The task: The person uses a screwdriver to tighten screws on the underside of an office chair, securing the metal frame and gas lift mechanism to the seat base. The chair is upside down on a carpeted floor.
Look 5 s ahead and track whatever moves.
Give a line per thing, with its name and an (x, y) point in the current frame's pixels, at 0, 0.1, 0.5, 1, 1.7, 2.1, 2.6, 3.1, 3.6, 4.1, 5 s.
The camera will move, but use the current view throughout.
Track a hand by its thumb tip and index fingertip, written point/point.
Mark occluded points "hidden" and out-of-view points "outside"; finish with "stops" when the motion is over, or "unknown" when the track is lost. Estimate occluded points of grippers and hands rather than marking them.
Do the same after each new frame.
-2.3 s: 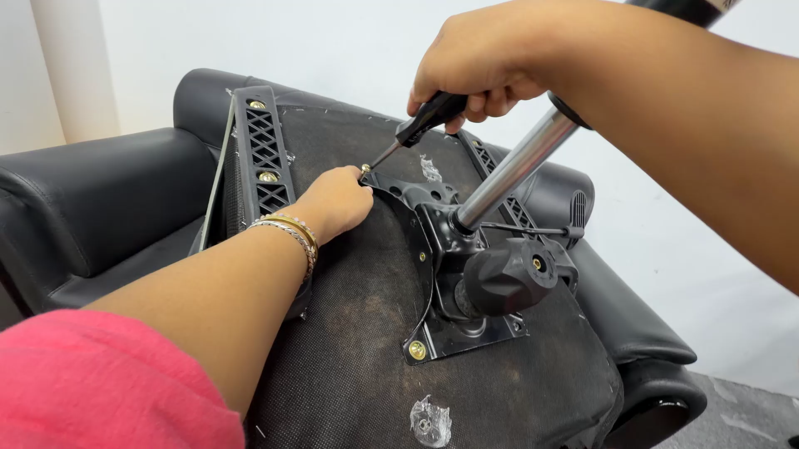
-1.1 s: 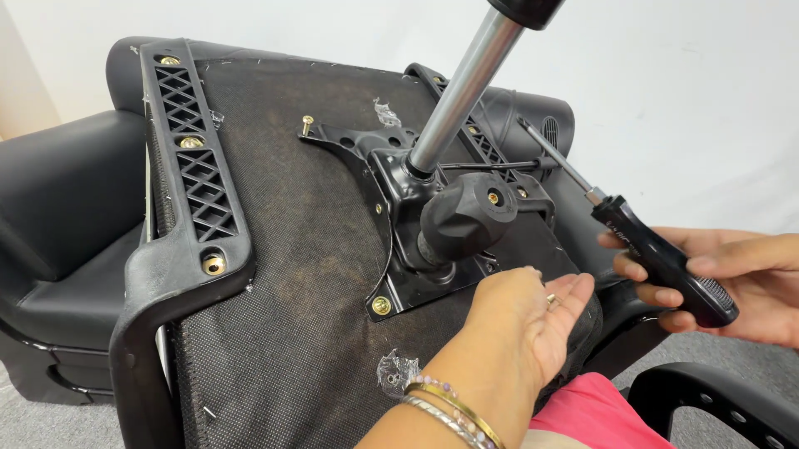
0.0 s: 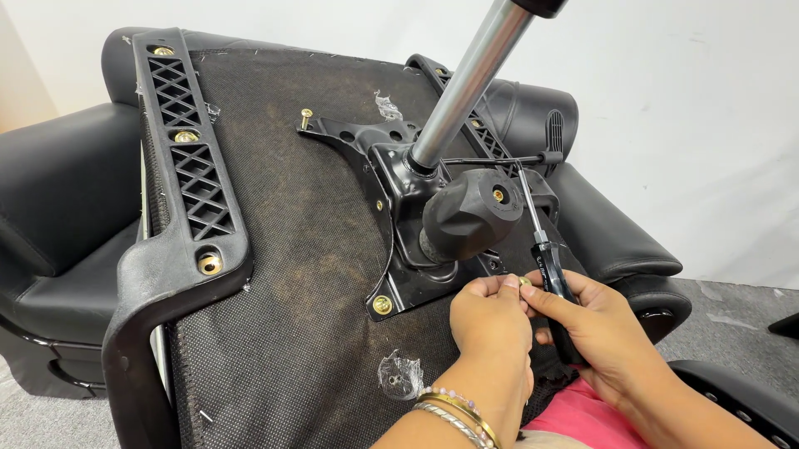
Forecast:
black-handled screwdriver: (549, 268) (550, 265) (539, 248) (529, 249) (530, 248) (532, 249) (537, 249) (531, 246) (532, 249) (535, 249) (642, 256)
brass screw: (523, 283) (521, 281) (510, 269) (502, 261) (499, 267) (500, 269) (502, 263) hidden hidden hidden hidden
left hand: (513, 274)/(521, 277) (514, 280)/(522, 279) (508, 283)/(496, 274) (484, 292)/(480, 274) (482, 296)/(480, 278) (482, 297)/(482, 280) (486, 295)/(483, 277) (503, 287)/(497, 263) (495, 285)/(495, 276) (494, 293)/(502, 263) (484, 310)/(496, 258)
right hand: (529, 287)/(523, 286) (529, 285)/(522, 282) (523, 271)/(519, 264) (515, 262)/(516, 261) (510, 267)/(511, 261) (513, 270)/(513, 260) (519, 263)/(521, 256) (512, 265)/(509, 256) (512, 267)/(516, 261) (516, 265)/(518, 260) (685, 271)/(678, 243)

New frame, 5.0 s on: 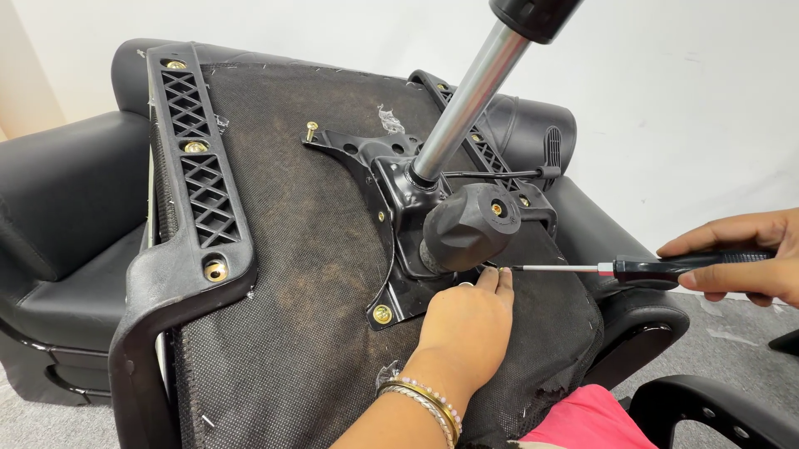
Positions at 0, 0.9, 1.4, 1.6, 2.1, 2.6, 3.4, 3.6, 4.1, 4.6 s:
black-handled screwdriver: (643, 268) (629, 263) (616, 245) (616, 241) (610, 240) (608, 244) (609, 237) (599, 231) (613, 229) (609, 228)
left hand: (487, 319)/(499, 268) (489, 326)/(496, 268) (491, 326)/(498, 290) (490, 328)/(497, 281) (490, 329)/(491, 281) (491, 334)/(492, 284) (495, 332)/(497, 276) stops
right hand: (686, 284)/(679, 256) (665, 273)/(652, 243) (656, 257)/(640, 229) (653, 246)/(643, 223) (630, 231)/(634, 228) (629, 232)/(648, 222) (641, 249)/(630, 218) (621, 229)/(630, 217) (623, 200)/(646, 203) (644, 217)/(647, 207)

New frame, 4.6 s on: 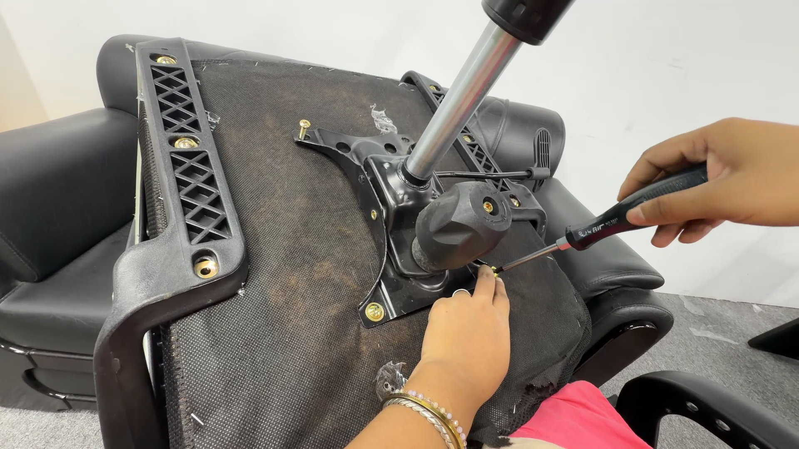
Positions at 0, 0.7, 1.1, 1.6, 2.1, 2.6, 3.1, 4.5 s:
right hand: (634, 218)/(637, 208) (678, 233)/(657, 200) (675, 217)/(662, 196) (684, 216)/(668, 197) (692, 193)/(685, 208) (691, 204)/(650, 180) (678, 204)/(658, 178) (682, 217)/(656, 181)

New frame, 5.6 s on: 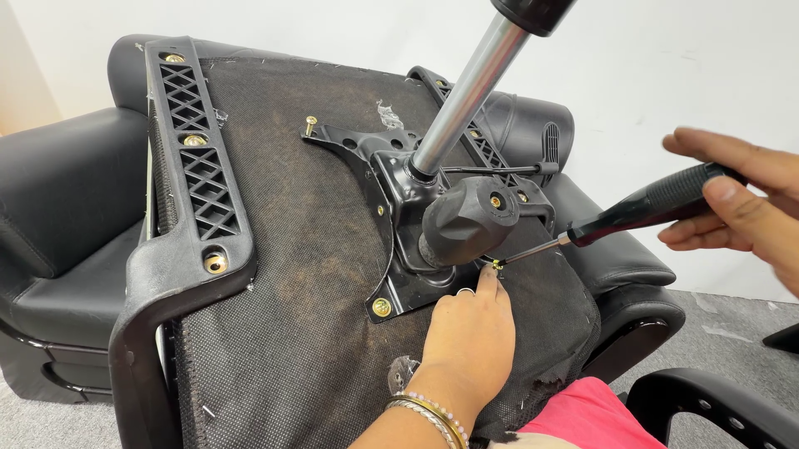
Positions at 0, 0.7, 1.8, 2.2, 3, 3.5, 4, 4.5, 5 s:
right hand: (721, 175)/(687, 145) (718, 184)/(680, 189) (704, 186)/(687, 161) (720, 180)/(679, 139) (711, 188)/(689, 155) (704, 192)/(684, 192) (723, 189)/(700, 172) (717, 194)/(707, 190) (718, 192)/(687, 156)

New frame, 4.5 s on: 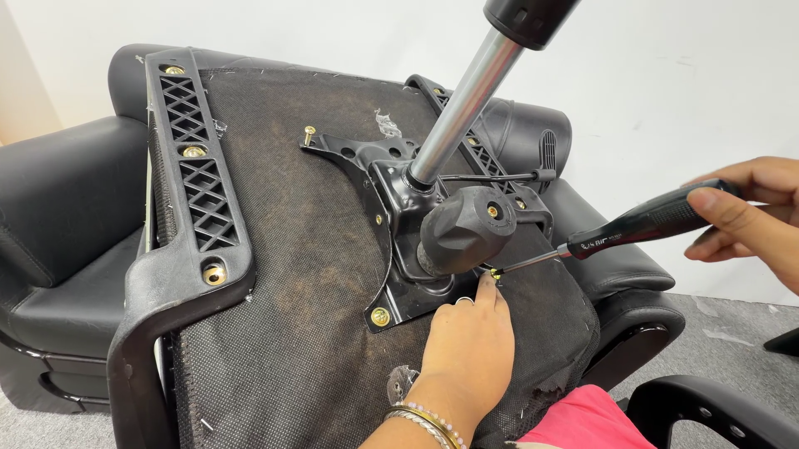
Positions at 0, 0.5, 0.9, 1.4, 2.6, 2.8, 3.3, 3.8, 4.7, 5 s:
left hand: (491, 345)/(489, 290) (490, 343)/(488, 290) (491, 342)/(488, 289) (490, 341)/(488, 288) (491, 347)/(489, 293) (493, 348)/(491, 291) (499, 321)/(507, 291) (502, 316)/(501, 287) (492, 326)/(504, 293) (526, 323)/(508, 308)
right hand: (713, 198)/(703, 194) (714, 195)/(684, 159) (717, 202)/(672, 172) (713, 198)/(683, 157) (714, 199)/(681, 166) (713, 195)/(692, 164) (708, 181)/(683, 168) (706, 197)/(700, 167) (716, 200)/(704, 148) (714, 204)/(709, 160)

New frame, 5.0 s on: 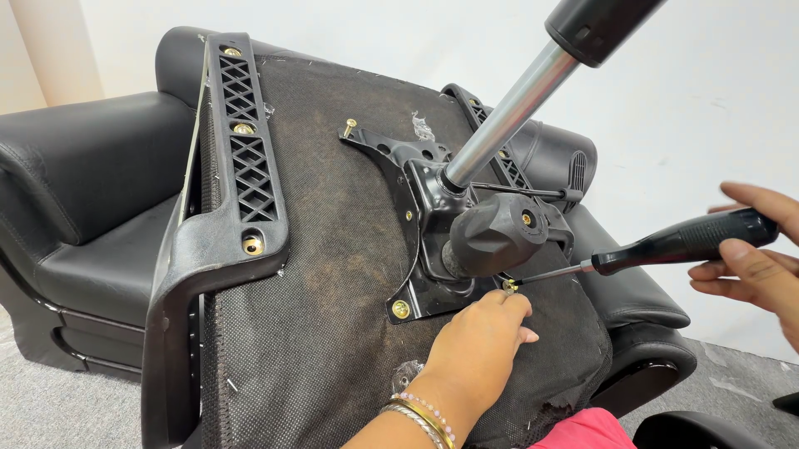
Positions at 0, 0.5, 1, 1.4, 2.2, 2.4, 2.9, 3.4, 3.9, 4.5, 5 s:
left hand: (536, 334)/(520, 318) (541, 334)/(517, 337) (518, 327)/(512, 322) (519, 328)/(512, 321) (522, 332)/(513, 327) (518, 330)/(512, 322) (511, 326)/(509, 317) (498, 331)/(514, 292) (495, 331)/(513, 300) (499, 333)/(515, 307) (507, 328)/(516, 309)
right hand: (735, 240)/(733, 197) (743, 236)/(733, 187) (747, 231)/(748, 184) (760, 234)/(727, 184) (750, 235)/(723, 195) (733, 233)/(717, 218) (751, 248)/(716, 198) (736, 235)/(721, 214) (749, 239)/(715, 227) (726, 237)/(717, 226) (731, 245)/(714, 216)

